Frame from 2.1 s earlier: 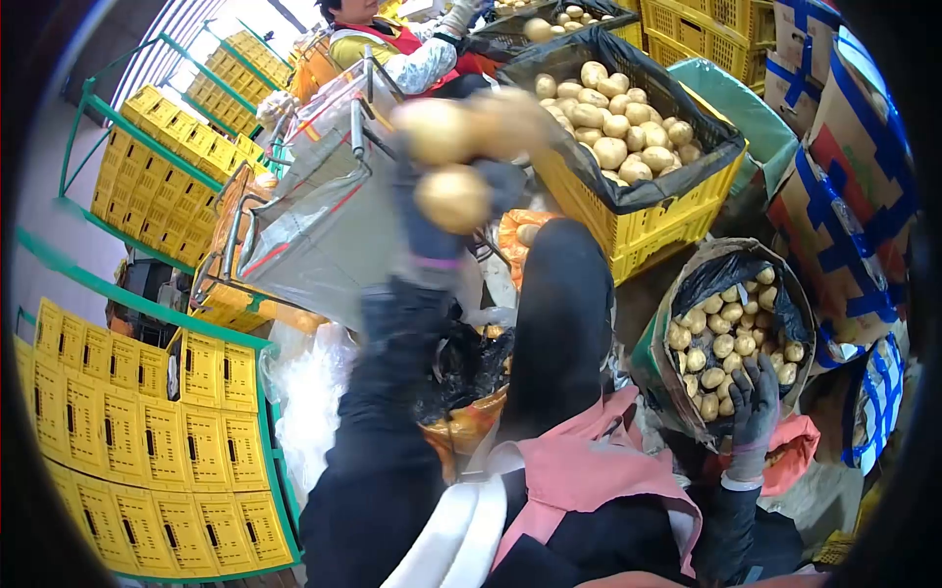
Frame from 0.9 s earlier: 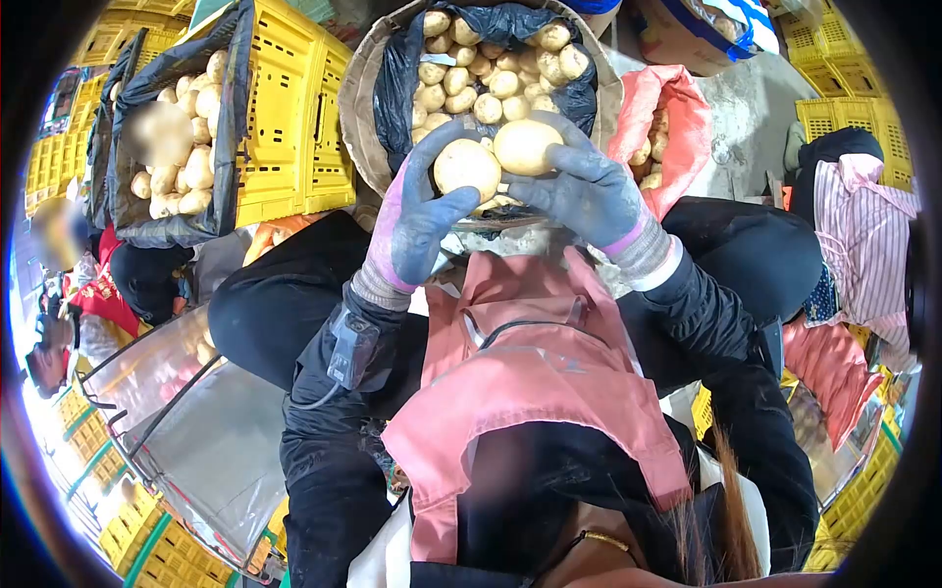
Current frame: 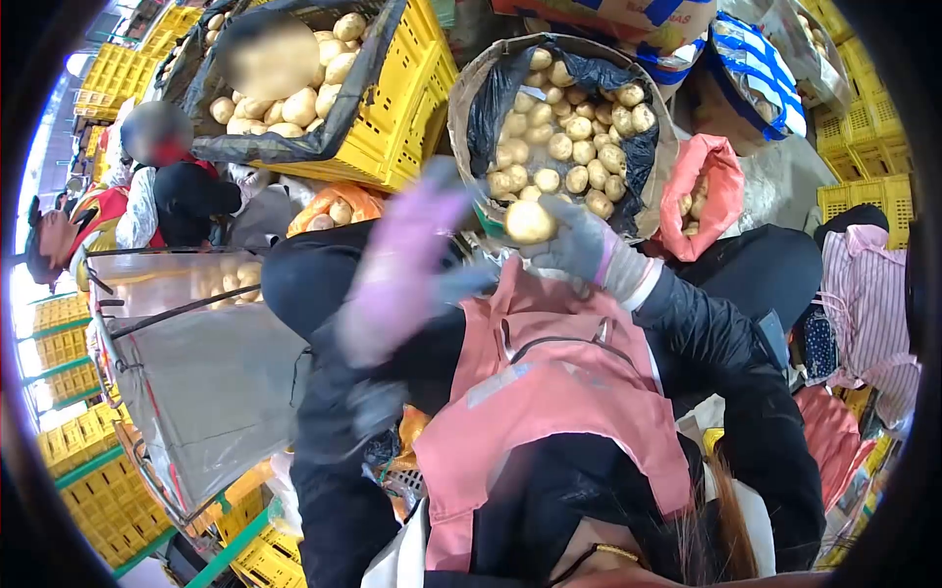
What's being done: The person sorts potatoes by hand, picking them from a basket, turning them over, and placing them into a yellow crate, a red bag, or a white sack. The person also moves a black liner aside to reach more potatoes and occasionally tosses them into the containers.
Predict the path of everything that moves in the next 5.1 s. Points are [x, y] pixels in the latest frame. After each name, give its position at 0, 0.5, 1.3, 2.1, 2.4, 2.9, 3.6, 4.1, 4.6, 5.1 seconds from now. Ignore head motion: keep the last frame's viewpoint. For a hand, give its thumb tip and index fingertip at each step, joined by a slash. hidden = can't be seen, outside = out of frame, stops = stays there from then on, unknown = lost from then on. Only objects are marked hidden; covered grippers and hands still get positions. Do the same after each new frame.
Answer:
round pale potato: [528, 222] [476, 191] [538, 262] [579, 200] [567, 214] [272, 74] hidden hidden hidden hidden
oval pale potato: hidden hidden [565, 220] [603, 135] [592, 157] [296, 106] hidden hidden hidden hidden
round pale potato: hidden hidden hidden hidden hidden hidden hidden [444, 77] [420, 62] [551, 222]
large round potato: hidden hidden hidden hidden hidden hidden hidden hidden [516, 166] [607, 150]
left hand: [454, 268]/[440, 197] [479, 150]/[493, 160] [566, 196]/[586, 195] [611, 171]/[587, 122] [604, 191]/[581, 125] [282, 68]/[263, 61] [413, 61]/[407, 42] [450, 57]/[456, 54] [419, 44]/[419, 36] [572, 163]/[569, 153]
right hand: [548, 196]/[525, 212] [512, 178]/[511, 169] [571, 187]/[565, 179] [633, 156]/[620, 130] [626, 171]/[610, 149] [599, 153]/[588, 143] [501, 148]/[509, 150] [509, 88]/[503, 98] [510, 170]/[511, 164] [631, 159]/[603, 135]

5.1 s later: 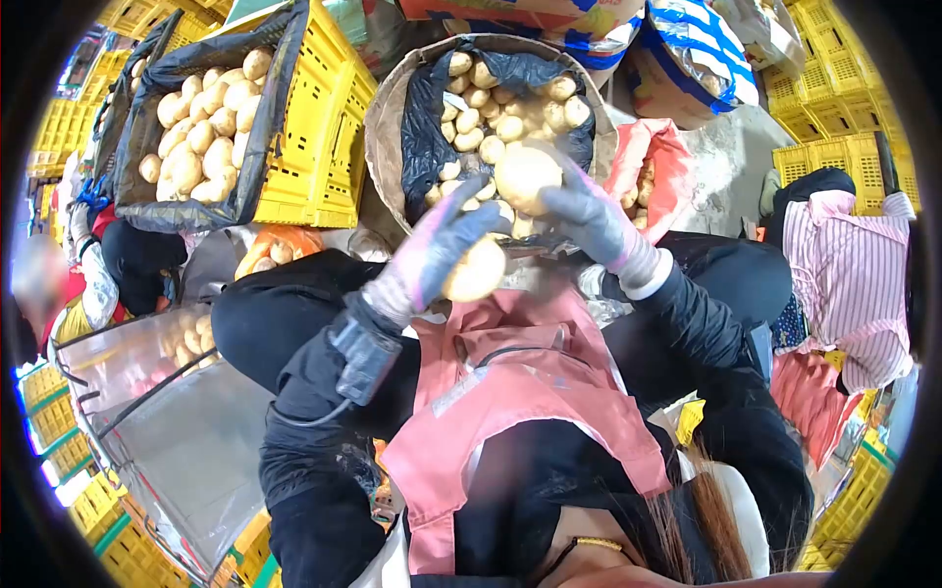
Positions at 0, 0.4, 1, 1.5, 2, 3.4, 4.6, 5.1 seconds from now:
round pale potato: [473, 268] [505, 265] hidden hidden hidden hidden hidden hidden
large round potato: [527, 178] [526, 195] [170, 136] hidden hidden hidden hidden hidden
oval yellow potato: hidden hidden hidden hidden [414, 143] [575, 181] [492, 291] hidden
oval pale potato: hidden hidden hidden hidden hidden hidden [499, 223] [208, 123]
left hand: [486, 204]/[487, 183] [535, 228]/[518, 163] [215, 114]/[206, 99] [275, 118]/[297, 92] [328, 130]/[334, 123] unknown
right hand: [554, 187]/[522, 159] [547, 199]/[534, 168] [534, 171]/[519, 168] [441, 174]/[449, 156] [408, 120]/[412, 144] [570, 190]/[567, 179] [526, 206]/[521, 216] [532, 167]/[521, 173]

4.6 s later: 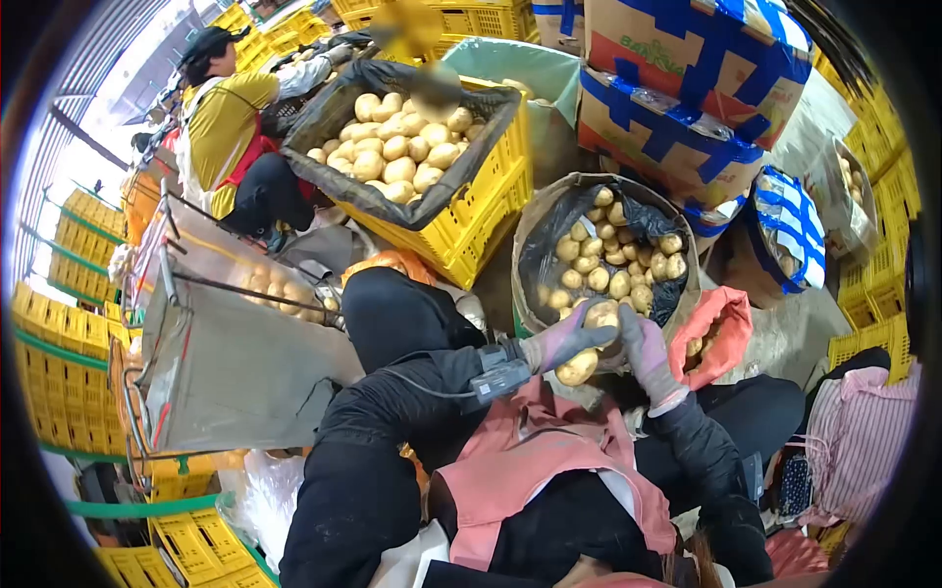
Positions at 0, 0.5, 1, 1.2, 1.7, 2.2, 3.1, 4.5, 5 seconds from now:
oval pale potato: [601, 319] [421, 142] hidden hidden hidden hidden hidden hidden hidden
oval pale potato: hidden hidden hidden [563, 241] [529, 192] [527, 226] [584, 309] hidden hidden
long pale potato: hidden hidden hidden hidden hidden hidden [626, 283] [463, 157] hidden
left hand: [615, 330]/[611, 304] [414, 126]/[441, 138] [527, 165]/[535, 156] [546, 219]/[546, 195] [545, 201]/[543, 173] [537, 213]/[542, 193] [613, 287]/[612, 266] [454, 124]/[474, 122] [495, 149]/[510, 148]
right hand: [623, 313]/[615, 323] [632, 294]/[622, 297] [581, 276]/[592, 267] [578, 227]/[564, 243] [550, 300]/[548, 284] [609, 260]/[606, 260] [647, 276]/[619, 293] [648, 258]/[631, 253] [569, 291]/[574, 272]

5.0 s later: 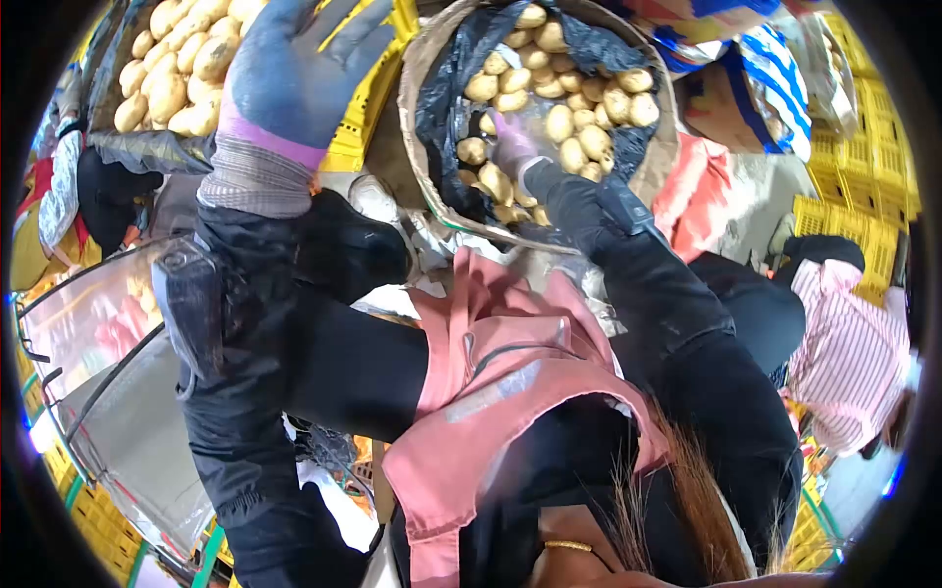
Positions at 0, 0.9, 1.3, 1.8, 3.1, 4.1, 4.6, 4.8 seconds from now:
speckled pale potato: hidden [404, 65] [402, 135] [410, 123] [99, 525] hidden hidden hidden
speckled pale potato: hidden hidden [477, 93] [419, 35] hidden hidden hidden hidden
left hand: outside [423, 38]/outside [444, 72]/[427, 21] [396, 59]/[390, 15] unknown
right hand: [494, 143]/[496, 117] [461, 144]/[466, 129] [476, 62]/[458, 84] [505, 158]/[500, 146] [652, 161]/[624, 131] [563, 170]/[561, 162] [491, 104]/[528, 91] [488, 109]/[478, 109]

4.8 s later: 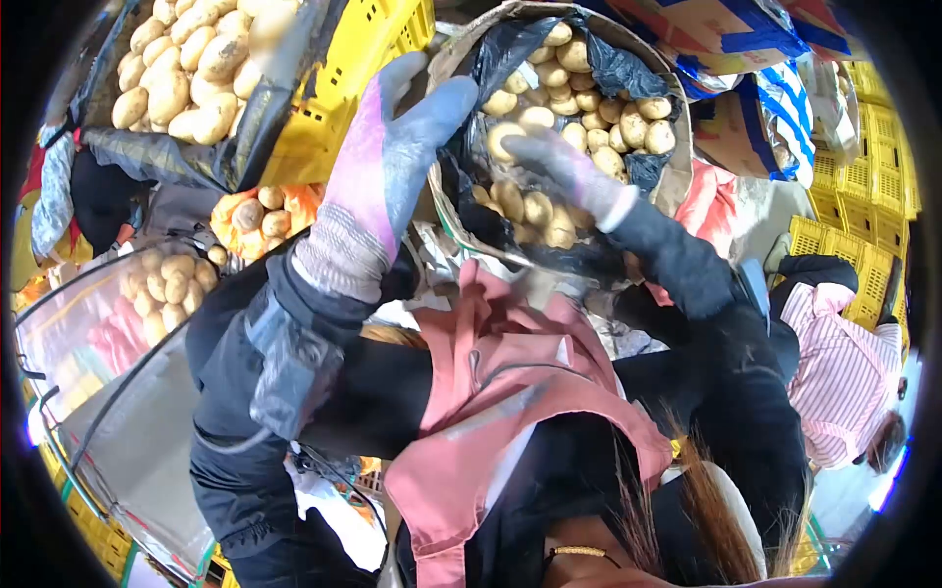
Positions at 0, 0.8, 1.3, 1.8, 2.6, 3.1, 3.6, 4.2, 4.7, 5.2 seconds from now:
oval yellow potato: [506, 141] [537, 130] [571, 178] [604, 333] [626, 320] [615, 326] [598, 293] [616, 185] hidden hidden
large oblong potato: hidden hidden hidden [663, 244] [688, 249] [679, 252] [687, 244] [700, 223] [378, 6] hidden
left hand: [449, 93]/[449, 71] [523, 45]/[550, 57] [603, 101]/[615, 82] [685, 298]/[664, 206] [689, 266]/[676, 198] [671, 299]/[675, 211] [625, 253]/[656, 202] [595, 165]/[635, 178] outside/[402, 4] [445, 25]/[472, 13]
right hand: [518, 136]/[504, 131] [524, 199]/[512, 177] [544, 227]/[525, 204] [699, 209]/[656, 201] [703, 304]/[701, 210] [717, 258]/[680, 209] [732, 299]/[722, 203] [716, 263]/[723, 196] [673, 271]/[719, 224] [539, 209]/[538, 194]

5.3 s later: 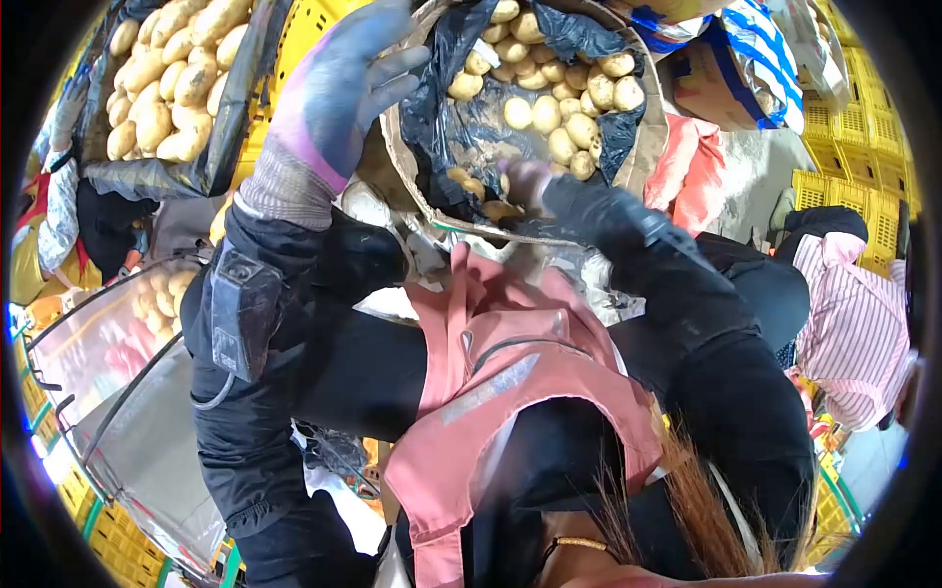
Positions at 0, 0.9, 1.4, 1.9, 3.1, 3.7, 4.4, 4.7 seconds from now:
oval pale potato: hidden [401, 116] [411, 123] [415, 73] hidden hidden hidden hidden
round pale potato: hidden [491, 95] [421, 44] outside hidden hidden hidden hidden
large oval potato: hidden hidden hidden [491, 179] [627, 172] hidden hidden hidden
oval tan potato: hidden hidden hidden hidden hidden hidden [485, 150] [402, 80]
left hand: [383, 31]/[406, 11] [401, 98]/[424, 63] [370, 19]/[432, 18] [386, 6]/outside [619, 218]/[602, 116] [212, 110]/[193, 94] [419, 104]/[424, 37] [448, 67]/[452, 45]
right hand: [510, 186]/[505, 173] [485, 78]/[474, 81] [472, 166]/[475, 161] [499, 200]/[487, 187] [641, 218]/[642, 128] [590, 123]/[571, 111] [480, 140]/[471, 146] [454, 85]/[443, 96]

